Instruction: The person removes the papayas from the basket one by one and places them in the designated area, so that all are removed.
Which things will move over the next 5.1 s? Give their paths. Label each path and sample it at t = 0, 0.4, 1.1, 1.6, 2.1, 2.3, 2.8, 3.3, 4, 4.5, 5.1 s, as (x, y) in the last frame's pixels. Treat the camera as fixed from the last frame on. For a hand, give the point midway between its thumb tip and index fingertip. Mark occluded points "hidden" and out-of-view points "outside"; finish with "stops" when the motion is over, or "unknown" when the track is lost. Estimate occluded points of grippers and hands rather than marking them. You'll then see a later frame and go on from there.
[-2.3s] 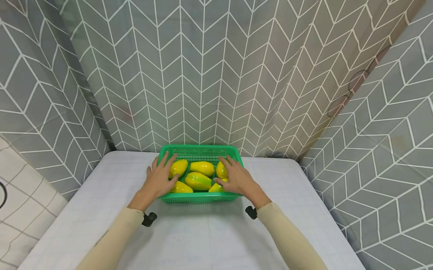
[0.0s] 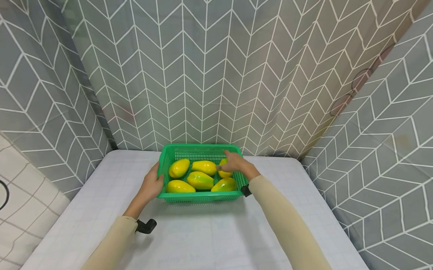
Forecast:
green plastic basket: (202, 174) (202, 175) (203, 181) (203, 183) (202, 183) (202, 184) (202, 184) (201, 184) (197, 185) (192, 187) (186, 190)
yellow papaya: (225, 169) (225, 170) (226, 176) (226, 177) (226, 177) (226, 178) (227, 178) (227, 176) (226, 169) (227, 166) (234, 165)
yellow-green papaya: (224, 185) (224, 185) (226, 195) (225, 197) (225, 197) (225, 197) (225, 197) (224, 198) (219, 200) (215, 202) (210, 205)
yellow papaya: (204, 167) (204, 167) (205, 173) (204, 176) (204, 176) (204, 176) (204, 176) (203, 176) (199, 178) (194, 179) (190, 181)
left hand: (156, 168) (156, 170) (155, 175) (154, 177) (155, 178) (154, 179) (153, 179) (151, 180) (145, 180) (140, 183) (131, 186)
right hand: (219, 159) (219, 160) (218, 165) (218, 169) (218, 173) (218, 173) (218, 174) (217, 170) (218, 163) (220, 161) (228, 159)

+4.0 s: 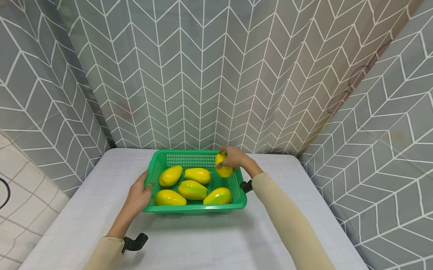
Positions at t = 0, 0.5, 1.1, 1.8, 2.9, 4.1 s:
green plastic basket: (196, 182) (190, 184) (184, 187) stops
yellow papaya: (224, 166) (225, 163) (233, 162) (241, 169) (241, 179) (242, 180)
yellow-green papaya: (218, 197) (214, 199) (209, 202) stops
yellow papaya: (198, 175) (193, 177) (188, 179) stops
left hand: (144, 178) (138, 180) (130, 184) (126, 185) stops
right hand: (216, 160) (218, 158) (226, 156) (235, 164) (235, 176) (236, 171)

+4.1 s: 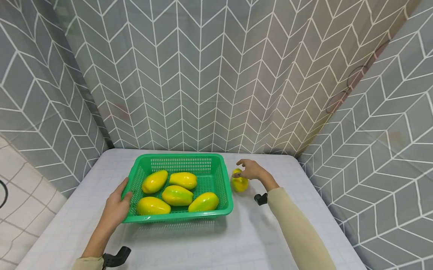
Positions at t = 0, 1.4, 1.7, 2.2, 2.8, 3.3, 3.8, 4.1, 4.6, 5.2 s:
right hand: (234, 171) (208, 161) (202, 164) (194, 168) (191, 179) (191, 193) (195, 204) (197, 207) (197, 208) (195, 199)

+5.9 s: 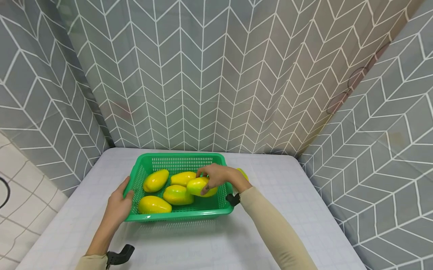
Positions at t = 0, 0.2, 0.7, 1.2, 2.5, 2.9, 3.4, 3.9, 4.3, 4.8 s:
yellow-green papaya: (202, 187) (201, 182) (201, 176) (205, 168) (227, 159) (234, 160) (242, 161) (250, 164) (253, 168) (254, 174)
right hand: (196, 188) (197, 183) (195, 174) (199, 167) (224, 153) (230, 153) (241, 155) (249, 158) (252, 162) (254, 169)

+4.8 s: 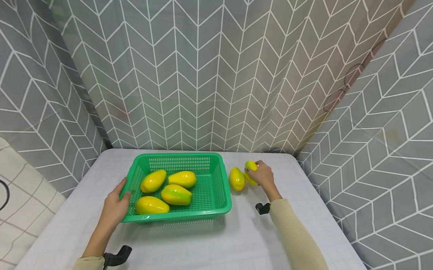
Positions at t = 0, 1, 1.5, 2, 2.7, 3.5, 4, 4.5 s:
right hand: (251, 167) (251, 172) (254, 172) (255, 169) (237, 154) (216, 152) (202, 155) (189, 163)

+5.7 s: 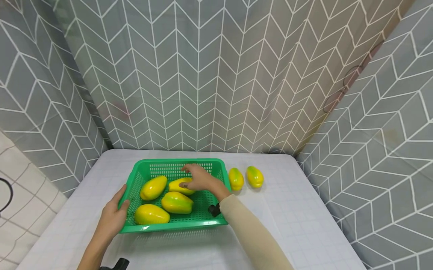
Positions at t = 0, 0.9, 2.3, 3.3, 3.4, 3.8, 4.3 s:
yellow papaya: (183, 186) (182, 186) (186, 176) (219, 157) (224, 157) (241, 159) (258, 162)
right hand: (177, 179) (174, 184) (178, 174) (216, 150) (221, 150) (240, 152) (258, 157)

